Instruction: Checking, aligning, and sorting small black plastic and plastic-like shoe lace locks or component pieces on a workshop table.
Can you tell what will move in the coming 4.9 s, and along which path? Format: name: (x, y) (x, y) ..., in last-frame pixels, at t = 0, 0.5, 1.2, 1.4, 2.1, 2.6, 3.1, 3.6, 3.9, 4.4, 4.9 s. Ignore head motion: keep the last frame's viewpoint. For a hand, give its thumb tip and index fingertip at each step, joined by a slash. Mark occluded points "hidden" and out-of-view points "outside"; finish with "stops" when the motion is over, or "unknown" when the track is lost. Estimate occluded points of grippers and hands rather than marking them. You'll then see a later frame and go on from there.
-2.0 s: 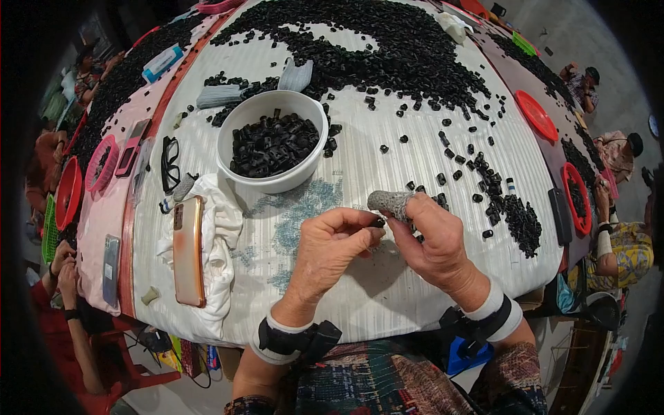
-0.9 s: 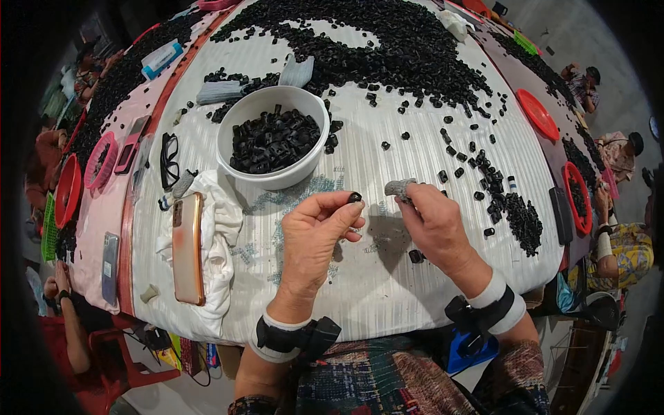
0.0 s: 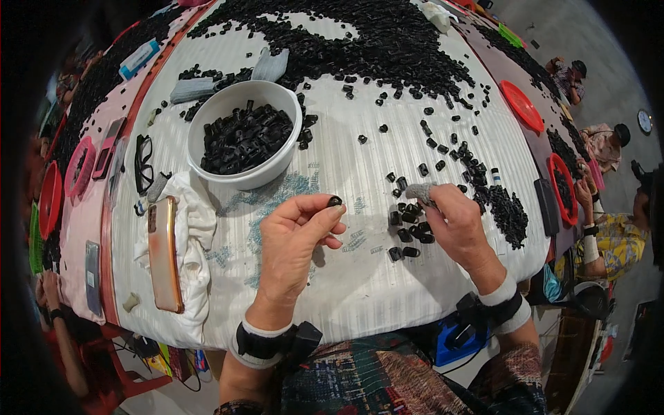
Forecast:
small black plastic cord lock: (335, 201) (338, 204) (348, 211) (355, 216) (357, 218) (357, 216) (354, 215) (353, 224) (357, 225) (363, 231) (369, 237)
left hand: (335, 209)/(333, 199) (337, 211)/(336, 203) (345, 219)/(344, 210) (353, 224)/(354, 214) (359, 229)/(356, 223) (354, 224)/(356, 215) (346, 223)/(349, 220) (344, 223)/(348, 222) (350, 223)/(354, 223) (354, 227)/(357, 227) (362, 234)/(364, 235)
right hand: (431, 207)/(428, 195) (403, 192)/(396, 183) (386, 198)/(379, 186) (378, 212)/(372, 198) (372, 223)/(364, 209) (371, 215)/(368, 198) (361, 231)/(366, 207) (349, 242)/(359, 216) (356, 236)/(367, 218) (360, 237)/(370, 225) (378, 238)/(373, 220)

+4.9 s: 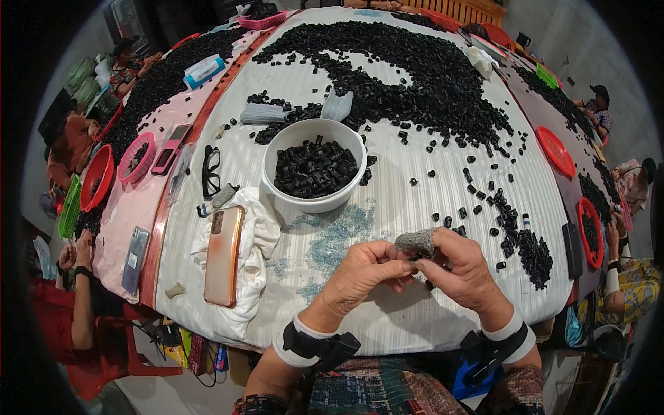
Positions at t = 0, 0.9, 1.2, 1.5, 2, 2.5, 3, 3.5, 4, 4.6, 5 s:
small black plastic cord lock: (447, 221) (447, 221) (447, 221) (447, 221) (447, 221) (448, 222) (425, 235) (391, 237) (383, 231) (386, 237) (399, 247)
left hand: (407, 261)/(408, 264) (400, 252)/(404, 254) (377, 234)/(383, 239) (365, 227)/(376, 236) (371, 229)/(379, 236) (377, 235)/(382, 240) (395, 247)/(397, 243) (387, 240)/(389, 235) (381, 234)/(382, 229) (384, 241)/(385, 235) (397, 252)/(396, 243)
right hand: (420, 266)/(418, 250) (451, 212)/(452, 205) (453, 272)/(452, 261) (430, 275)/(428, 266) (404, 265)/(395, 250) (451, 236)/(447, 215) (430, 245)/(429, 216) (448, 253)/(447, 244) (432, 242)/(426, 232) (422, 243)/(413, 232) (429, 245)/(428, 231)

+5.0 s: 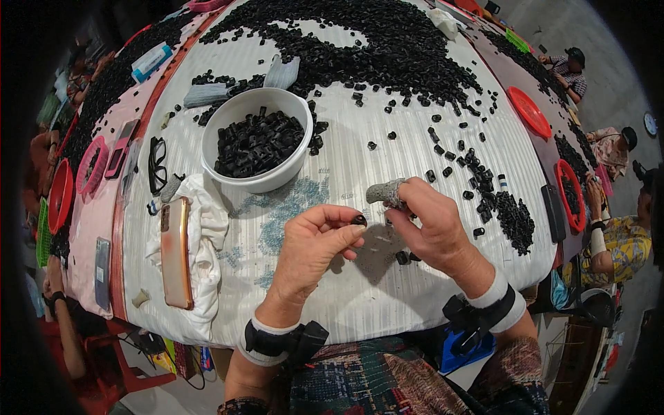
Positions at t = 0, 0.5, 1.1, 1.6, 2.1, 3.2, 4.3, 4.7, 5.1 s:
right hand: (394, 215)/(391, 200) (382, 227)/(377, 212) (383, 228)/(379, 212) (391, 228)/(385, 218) (435, 205)/(432, 192) (400, 215)/(397, 205) (377, 215)/(374, 195) (377, 218)/(376, 202) (379, 221)/(379, 213)

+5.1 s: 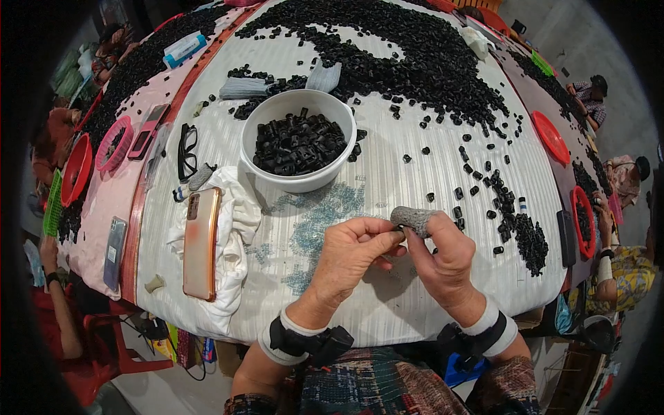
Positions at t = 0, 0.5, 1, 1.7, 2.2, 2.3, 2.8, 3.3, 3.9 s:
small black plastic cord lock: (398, 229) (389, 225) (392, 236) (401, 245) (400, 248) (400, 248) (407, 243) (400, 253) (395, 249)
left hand: (393, 234)/(395, 228) (384, 231)/(389, 228) (384, 233)/(387, 229) (393, 238)/(396, 242) (395, 240)/(396, 245) (395, 240)/(396, 245) (396, 235)/(401, 240) (398, 243)/(400, 247) (398, 243)/(400, 246)
right hand: (411, 232)/(413, 223) (391, 244)/(407, 219) (387, 247)/(400, 230) (398, 250)/(410, 238) (398, 253)/(411, 243) (398, 252)/(412, 244) (402, 248)/(420, 243) (404, 263)/(411, 238) (409, 253)/(411, 235)

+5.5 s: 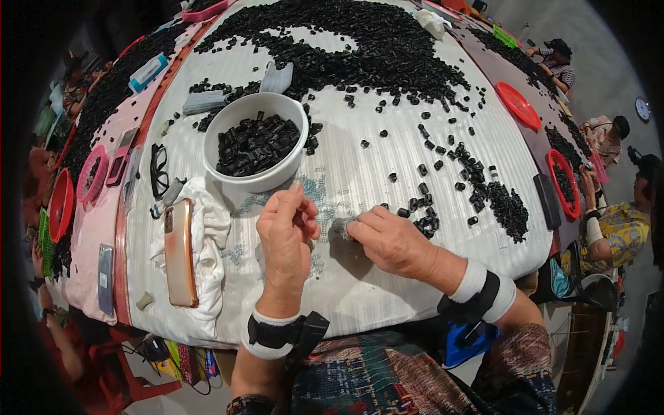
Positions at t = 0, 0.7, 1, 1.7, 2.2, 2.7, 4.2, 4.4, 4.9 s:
small black plastic cord lock: hidden (386, 206) (388, 203) (337, 193) (338, 195) (356, 208) (362, 210) (361, 207) (356, 207)
left hand: (287, 181)/(297, 201) (318, 191)/(326, 197) (334, 200)/(337, 204) (333, 199)/(335, 192) (335, 202)/(336, 192) (354, 214)/(352, 204) (362, 218)/(362, 208) (359, 216)/(357, 206) (353, 216)/(351, 205)
right hand: (366, 243)/(352, 232) (411, 198)/(407, 186) (393, 215)/(386, 198) (399, 228)/(393, 214) (388, 238)/(377, 227) (404, 216)/(393, 198) (390, 217)/(378, 191) (422, 184)/(413, 159) (403, 171)/(400, 160)

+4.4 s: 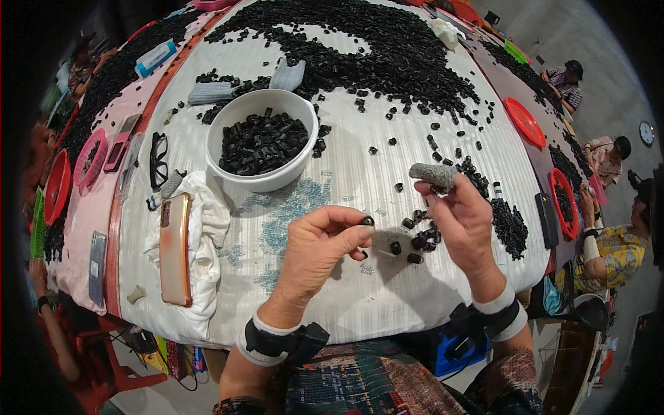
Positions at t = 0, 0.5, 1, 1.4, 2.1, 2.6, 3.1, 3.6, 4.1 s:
small black plastic lock piece: (398, 187) (398, 187) (404, 183) (379, 214) (371, 217) hidden hidden hidden hidden
left hand: (364, 230)/(363, 220) (359, 229)/(357, 218) (365, 229)/(363, 219) (366, 230)/(363, 220) (365, 229)/(363, 220) (363, 230)/(362, 227) (355, 229)/(359, 225) (363, 230)/(365, 229) (373, 235)/(374, 234)
right hand: (430, 201)/(423, 176) (409, 185)/(407, 174) (408, 188)/(404, 177) (385, 216)/(387, 193) (381, 223)/(383, 211) (381, 233)/(379, 227) (359, 249)/(369, 218) (368, 247)/(377, 230) (381, 245)/(390, 237)

